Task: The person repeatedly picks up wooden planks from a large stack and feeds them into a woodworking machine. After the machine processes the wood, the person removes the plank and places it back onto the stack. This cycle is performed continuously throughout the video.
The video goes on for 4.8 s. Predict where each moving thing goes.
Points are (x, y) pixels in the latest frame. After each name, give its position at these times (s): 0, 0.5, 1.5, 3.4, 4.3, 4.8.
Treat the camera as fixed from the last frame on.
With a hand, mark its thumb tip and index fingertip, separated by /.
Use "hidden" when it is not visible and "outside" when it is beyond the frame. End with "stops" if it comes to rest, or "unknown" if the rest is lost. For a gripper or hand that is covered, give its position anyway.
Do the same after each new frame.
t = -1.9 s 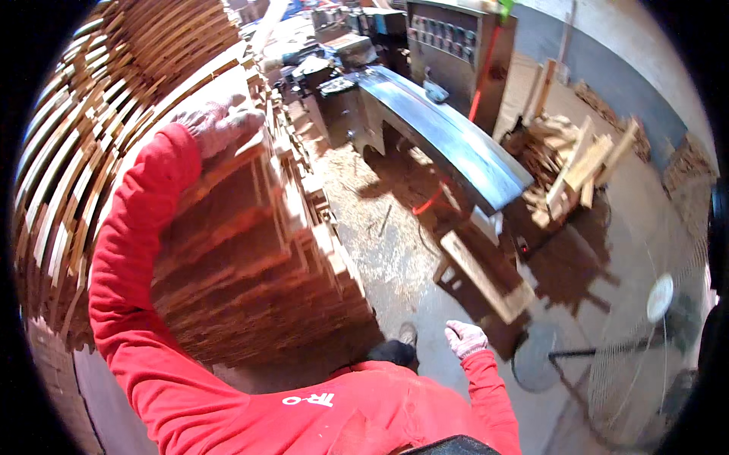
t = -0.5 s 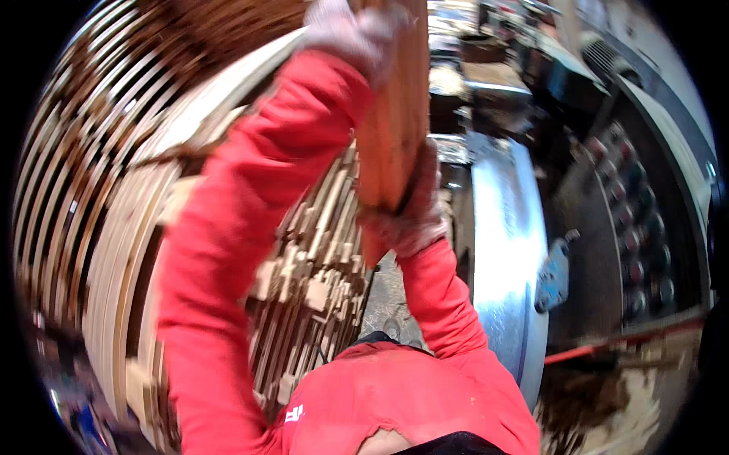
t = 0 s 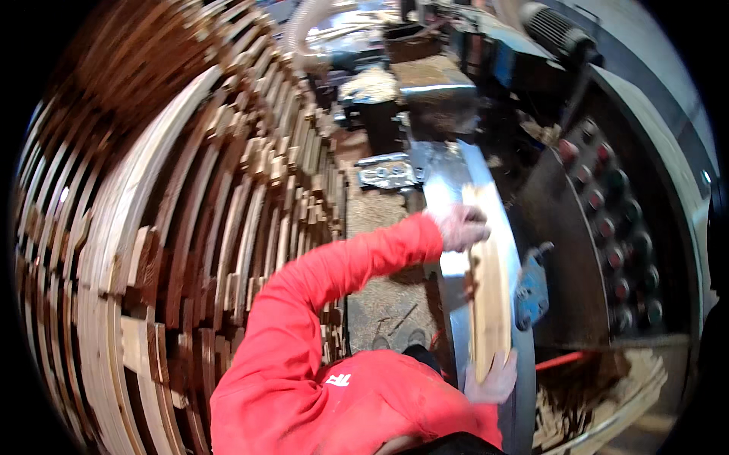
wooden plank: (490, 279) (449, 146) (463, 169) hidden hidden hidden
wooden plank: (142, 154) (181, 109) (334, 105) (462, 178) (463, 157) (463, 157)
wooden plank: hidden hidden hidden (143, 99) (483, 143) (483, 282)
left hand: (487, 233)/(482, 230) (176, 144)/(164, 123) outside unknown
right hand: (473, 368)/(503, 351) (454, 229)/(474, 203) (453, 198)/(470, 182) (466, 209)/(476, 198) (467, 237)/(494, 220) (472, 375)/(489, 360)

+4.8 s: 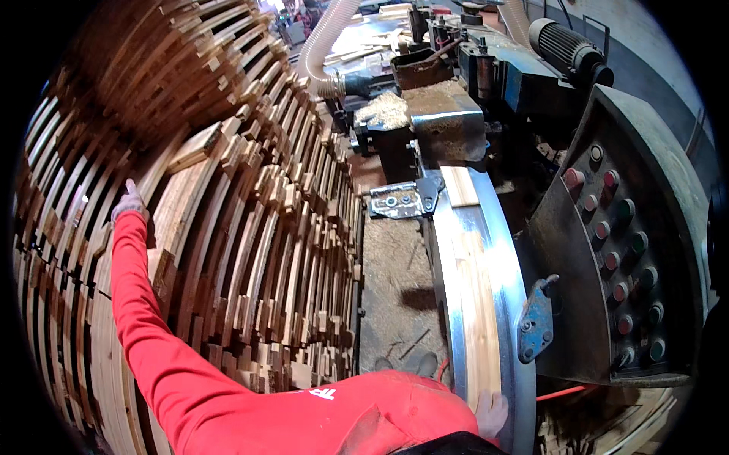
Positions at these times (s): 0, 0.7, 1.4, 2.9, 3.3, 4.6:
wooden plank: (481, 313) (479, 206) (456, 201) hidden hidden hidden
wooden plank: (154, 171) (265, 91) (486, 216) (487, 218) (487, 218) hidden
wooden plank: hidden hidden hidden (437, 149) (489, 342) (449, 210)
left hand: (142, 210)/(128, 183) (238, 33)/(234, 6) (429, 157)/(430, 163) (460, 227)/(444, 200) (485, 315)/(469, 326) unknown
right hand: (471, 403)/(489, 388) (459, 244)/(477, 226) (471, 318)/(504, 304) (442, 272)/(470, 245) (477, 405)/(502, 394) (458, 251)/(469, 231)

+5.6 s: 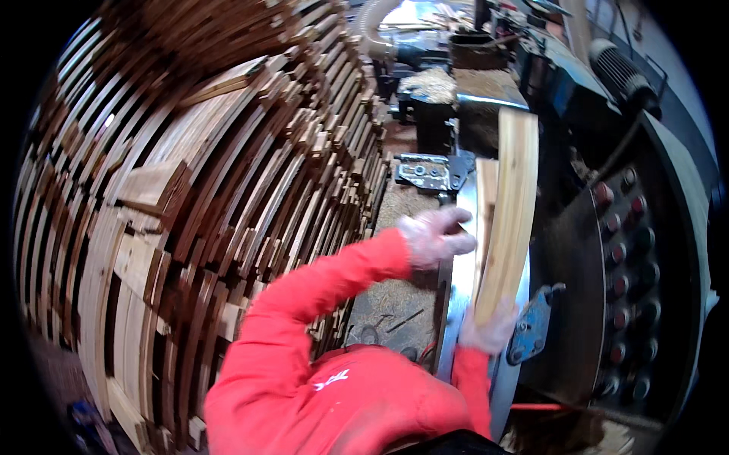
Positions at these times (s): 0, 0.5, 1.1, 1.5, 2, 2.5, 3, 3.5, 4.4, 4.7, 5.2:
wooden plank: (511, 216) (490, 225) (485, 205) (501, 207) (501, 207) hidden hidden hidden hidden hidden hidden
wooden plank: (100, 284) (106, 241) hidden (474, 147) (521, 204) (494, 248) (495, 213) hidden hidden (494, 171) hidden
wooden plank: hidden hidden hidden hidden hidden (102, 226) hidden (495, 163) (486, 179) (489, 301) (497, 192)
wooden plank: hidden hidden hidden hidden hidden hidden hidden hidden hidden (105, 232) (44, 304)
left hand: (471, 246)/(465, 220) (111, 282)/(95, 249) unknown
right hand: (472, 312)/(508, 299) (461, 311)/(482, 293) (490, 244)/(500, 232) (436, 278)/(488, 253) (475, 297)/(511, 289) (460, 336)/(493, 323) (495, 264)/(511, 252) (442, 289)/(489, 268) (467, 267)/(498, 251) (459, 370)/(486, 356) (460, 221)/(481, 203)

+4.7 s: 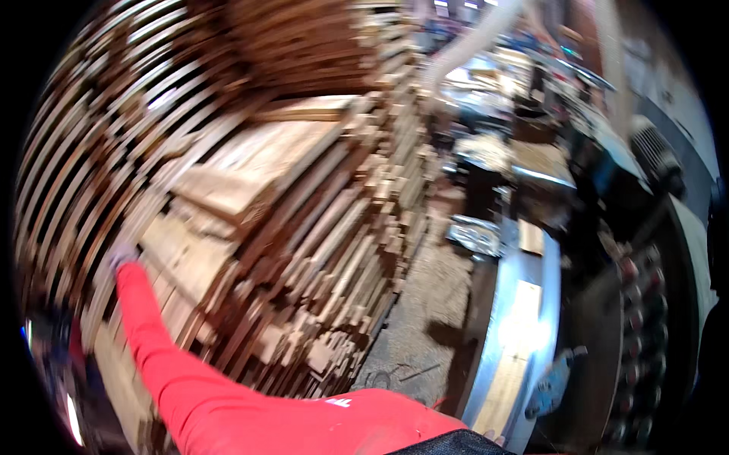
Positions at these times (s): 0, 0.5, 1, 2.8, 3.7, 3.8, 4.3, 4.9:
wooden plank: (513, 358) (530, 258) hidden hidden hidden hidden hidden hidden
wooden plank: (134, 227) (63, 292) (516, 317) (541, 257) (541, 257) (541, 257) (541, 257) hidden
wooden plank: hidden hidden hidden (88, 121) (571, 240) (537, 226) (521, 335) (538, 277)
wide knotty wooden plank: (182, 250) (182, 250) (182, 250) (182, 250) (182, 250) (186, 251) (199, 252) (326, 232)
right hand: (477, 421)/(504, 409) (493, 283)/(514, 267) (469, 406)/(509, 395) (468, 261)/(487, 241) (534, 311)/(559, 312) (511, 302)/(540, 290) (506, 397)/(531, 380) (453, 301)/(493, 255)

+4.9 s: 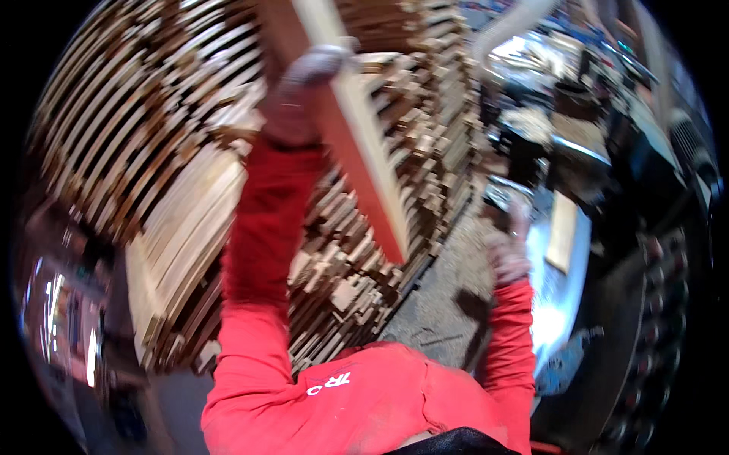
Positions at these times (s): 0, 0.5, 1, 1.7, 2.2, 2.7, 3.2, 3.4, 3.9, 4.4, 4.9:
wide knotty wooden plank: (342, 114) (528, 341) (562, 191) (563, 244) (572, 215) (572, 215) hidden hidden hidden hidden hidden
wooden plank: (263, 88) (263, 88) (274, 77) (290, 63) (538, 75) (559, 286) (552, 227) (536, 325) (561, 239) (561, 215) (561, 215)
wooden plank: (141, 290) (141, 290) (141, 290) (141, 290) (141, 290) (141, 290) (135, 259) (134, 250) (123, 264) (535, 269) (599, 215)
left hand: (299, 62)/(318, 36) (546, 304)/(528, 298) (305, 64)/(283, 53) (248, 94)/(251, 81) (542, 98)/(529, 76) (559, 267)/(548, 261) (135, 235)/(126, 238) (148, 263)/(139, 268) (121, 235)/(140, 224) (524, 277)/(526, 287) (475, 139)/(470, 116)
right hand: (476, 244)/(518, 202) (471, 415)/(500, 418) (535, 270)/(563, 257) (544, 305)/(560, 301) (485, 211)/(544, 186) (492, 372)/(529, 375) (527, 300)/(550, 288) (518, 341)/(540, 330) (547, 268)/(564, 259) (480, 362)/(519, 349) (543, 293)/(572, 293)

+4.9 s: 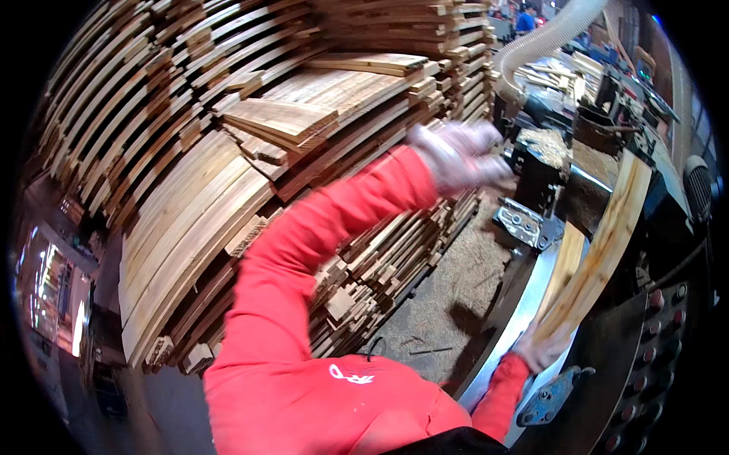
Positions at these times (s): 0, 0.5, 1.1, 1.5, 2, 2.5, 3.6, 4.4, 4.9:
wooden plank: (604, 250) (520, 352) (566, 265) (570, 246) hidden hidden hidden hidden hidden
wooden plank: (277, 118) (293, 133) (327, 62) (254, 55) (627, 146) (524, 371) (556, 292) (573, 242) (573, 242)
wooden plank: hidden hidden hidden hidden hidden hidden (286, 70) (545, 270) (596, 243)
left hand: (498, 170)/(495, 142) (275, 162)/(321, 101) (335, 112)/(354, 28) outside unknown
right hand: (539, 323)/(569, 326) (461, 418)/(493, 414) (549, 301)/(564, 294) (521, 263)/(533, 252) (538, 243)/(611, 247) (449, 429)/(480, 438) (511, 364)/(532, 354) (481, 359)/(519, 346) (537, 323)/(565, 321)

